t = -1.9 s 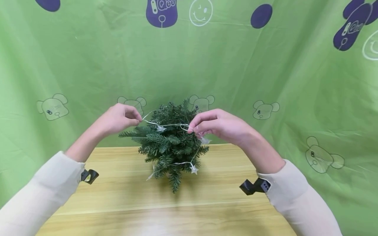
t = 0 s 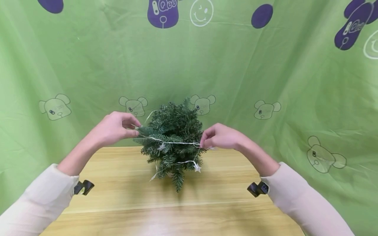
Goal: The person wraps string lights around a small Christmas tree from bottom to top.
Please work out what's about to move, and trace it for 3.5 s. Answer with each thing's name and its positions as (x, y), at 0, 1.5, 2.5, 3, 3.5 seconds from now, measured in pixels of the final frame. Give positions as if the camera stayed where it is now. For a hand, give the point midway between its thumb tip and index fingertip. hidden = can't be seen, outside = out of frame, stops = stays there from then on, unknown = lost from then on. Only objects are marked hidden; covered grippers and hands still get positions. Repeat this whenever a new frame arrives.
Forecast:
left hand: (150, 130) (146, 129) (149, 127) (152, 123) (152, 122)
right hand: (212, 145) (202, 118) (202, 114) (200, 117) (195, 121)

